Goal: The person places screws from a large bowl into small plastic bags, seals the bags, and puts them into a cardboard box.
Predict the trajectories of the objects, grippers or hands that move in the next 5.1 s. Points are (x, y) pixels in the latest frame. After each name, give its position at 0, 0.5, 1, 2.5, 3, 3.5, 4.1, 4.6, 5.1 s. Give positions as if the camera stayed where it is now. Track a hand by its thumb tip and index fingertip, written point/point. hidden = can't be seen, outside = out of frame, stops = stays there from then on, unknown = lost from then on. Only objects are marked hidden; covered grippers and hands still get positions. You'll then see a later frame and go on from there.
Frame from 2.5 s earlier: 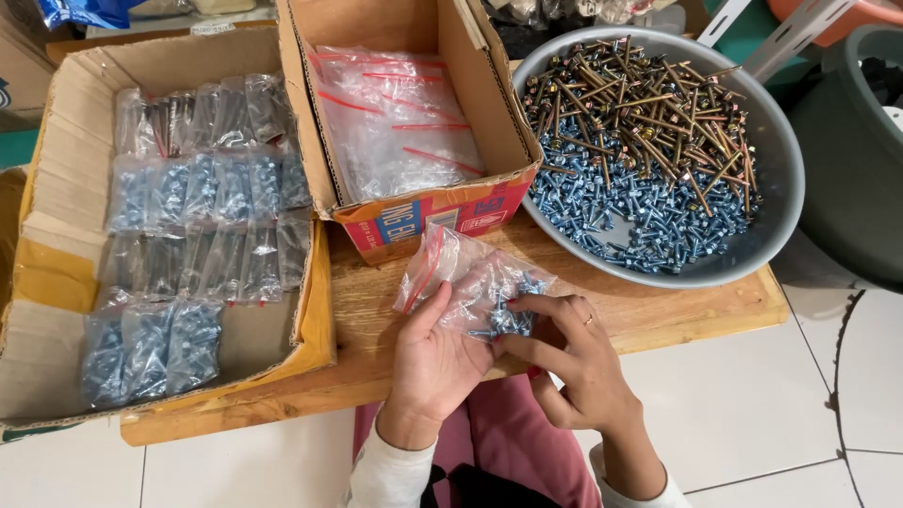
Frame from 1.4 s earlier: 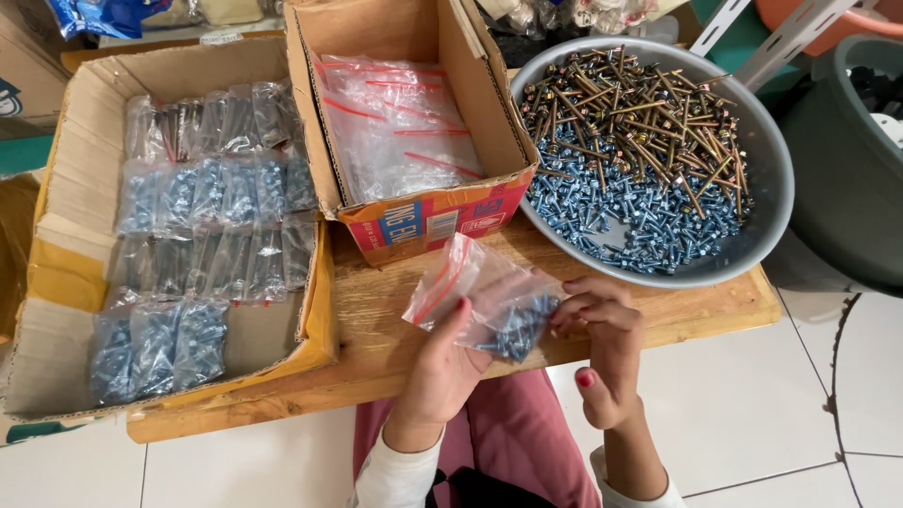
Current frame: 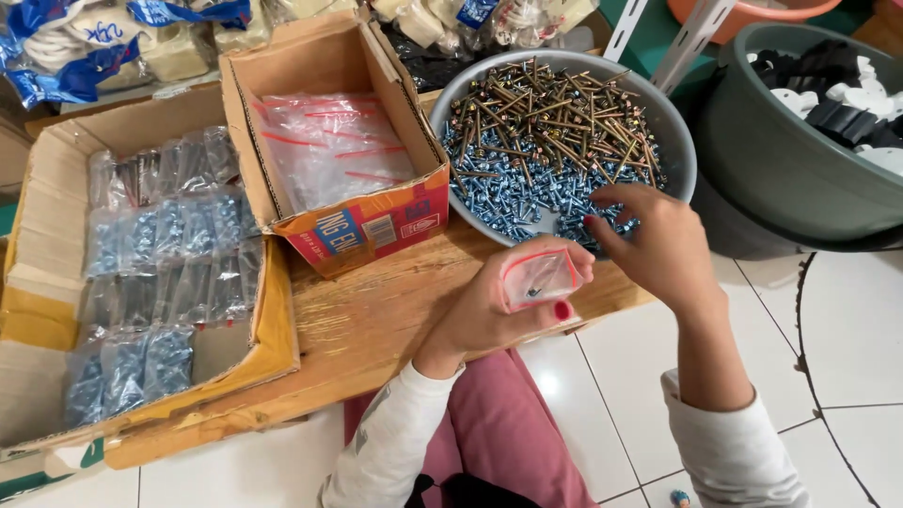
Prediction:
small clear zip bag of blue screws: (539, 279) (538, 260) (562, 247) (586, 272) (584, 276) (578, 272) (573, 276) (564, 259) (555, 262)
left hand: (570, 317)/(589, 259) (575, 279)/(581, 219) (603, 279)/(613, 230) (622, 275)/(650, 253) (617, 283)/(650, 265) (612, 303)/(631, 275) (602, 319)/(623, 285) (606, 282)/(620, 244) (592, 270)/(605, 232)
right hand: (594, 220)/(592, 201) (584, 231)/(576, 219) (610, 183)/(613, 175) unknown

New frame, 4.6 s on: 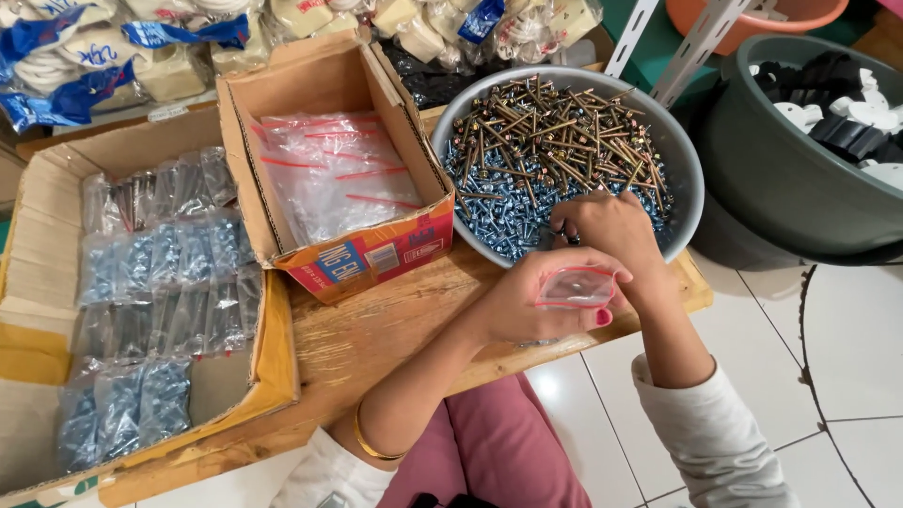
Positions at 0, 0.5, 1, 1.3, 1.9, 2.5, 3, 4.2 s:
small clear zip bag of blue screws: (571, 291) (561, 291) (561, 284) stops
left hand: (615, 316)/(629, 275) (600, 301)/(612, 261) (604, 295)/(613, 251) stops
right hand: (566, 241)/(563, 232) (588, 264)/(585, 260) (579, 238)/(575, 227) (576, 252)/(558, 236) (590, 214)/(583, 210) (597, 237)/(588, 223) (586, 217)/(585, 210) (598, 243)/(576, 230)

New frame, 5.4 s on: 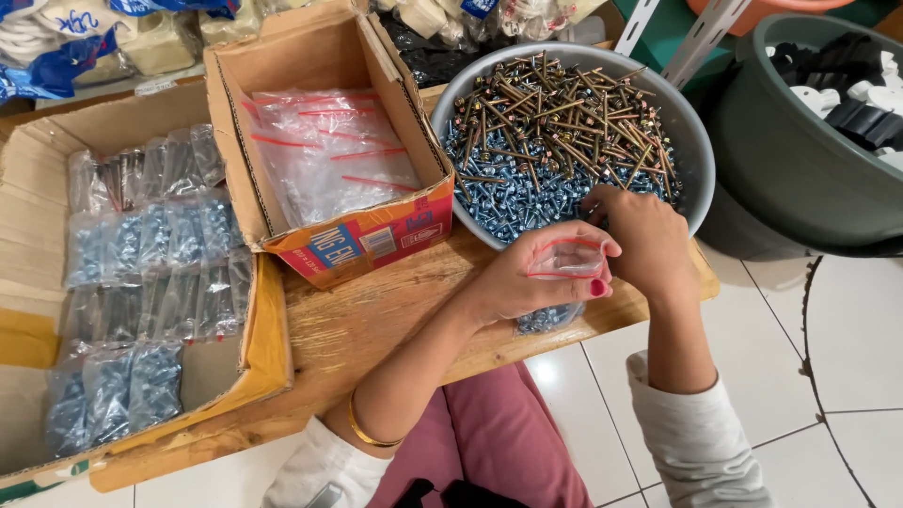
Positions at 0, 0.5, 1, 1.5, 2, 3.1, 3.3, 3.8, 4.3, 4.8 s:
right hand: (595, 245)/(587, 214) (635, 225)/(638, 215) (511, 208)/(503, 197) (509, 235)/(500, 219) (586, 262)/(583, 248) (533, 248)/(521, 237) (533, 247)/(525, 237) (603, 243)/(597, 232) (586, 239)/(567, 205) (584, 245)/(572, 216)

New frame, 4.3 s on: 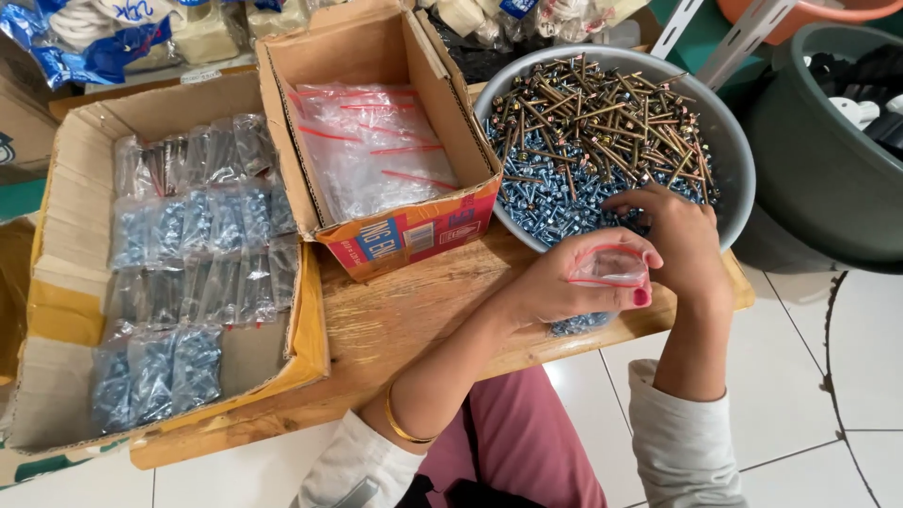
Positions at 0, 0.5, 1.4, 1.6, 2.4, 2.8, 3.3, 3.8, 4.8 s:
right hand: (622, 242)/(604, 208) (618, 248)/(607, 218) (655, 258)/(639, 244) (683, 210)/(675, 199) (648, 261)/(626, 248) (672, 199)/(678, 195) (652, 220)/(644, 205) (653, 222)/(639, 214) (622, 236)/(626, 219)

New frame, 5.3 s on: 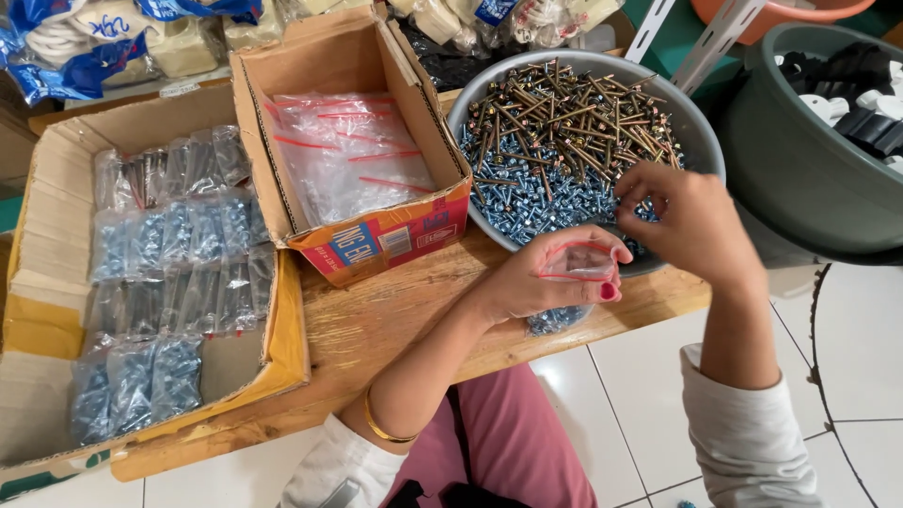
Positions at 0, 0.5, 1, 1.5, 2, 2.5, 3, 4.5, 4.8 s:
small clear zip bag of blue screws: (570, 281) (568, 286) (568, 290) (484, 308) (453, 309) (462, 322) (461, 348) (451, 363) (469, 347)
left hand: (615, 295)/(627, 265) (610, 297)/(620, 262) (582, 297)/(616, 255) (484, 352)/(470, 312) (426, 340)/(419, 314) (436, 335)/(450, 340) (421, 341)/(444, 338) (445, 339)/(452, 337) (435, 336)/(462, 323)
right hand: (630, 218)/(621, 204) (605, 263)/(578, 259) (604, 287)/(599, 277) (527, 305)/(535, 284) (453, 303)/(441, 311) (484, 318)/(475, 338) (511, 319)/(495, 316) (473, 331)/(468, 332) (531, 318)/(500, 314)

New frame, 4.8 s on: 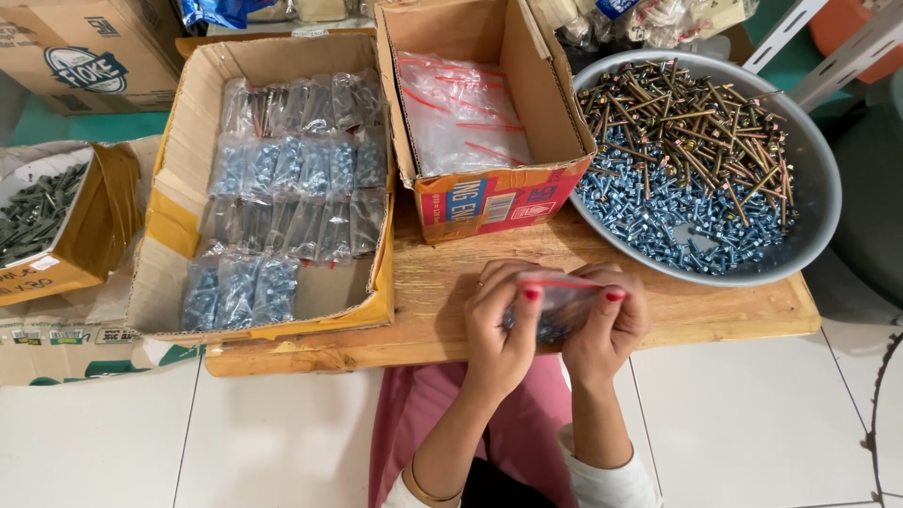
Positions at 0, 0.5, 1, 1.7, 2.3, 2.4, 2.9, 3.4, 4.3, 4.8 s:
small clear zip bag of blue screws: (556, 308) (547, 299) (549, 303) (553, 261) (555, 259) (561, 285) (595, 303) (560, 296) (557, 309) (562, 317)
left hand: (537, 284)/(557, 282) (529, 292)/(540, 295) (546, 295)/(547, 309) (530, 280)/(533, 263) (534, 286)/(536, 277) (532, 288)/(539, 283) (573, 323)/(574, 294) (560, 312)/(549, 274) (541, 299)/(550, 290) (571, 333)/(571, 304)
right hand: (622, 293)/(584, 287) (579, 282)/(555, 291) (572, 281)/(553, 315) (545, 286)/(549, 249) (546, 290)/(548, 286) (550, 296)/(549, 292) (577, 287)/(567, 285) (557, 314)/(556, 295) (569, 314)/(555, 295) (584, 293)/(564, 294)

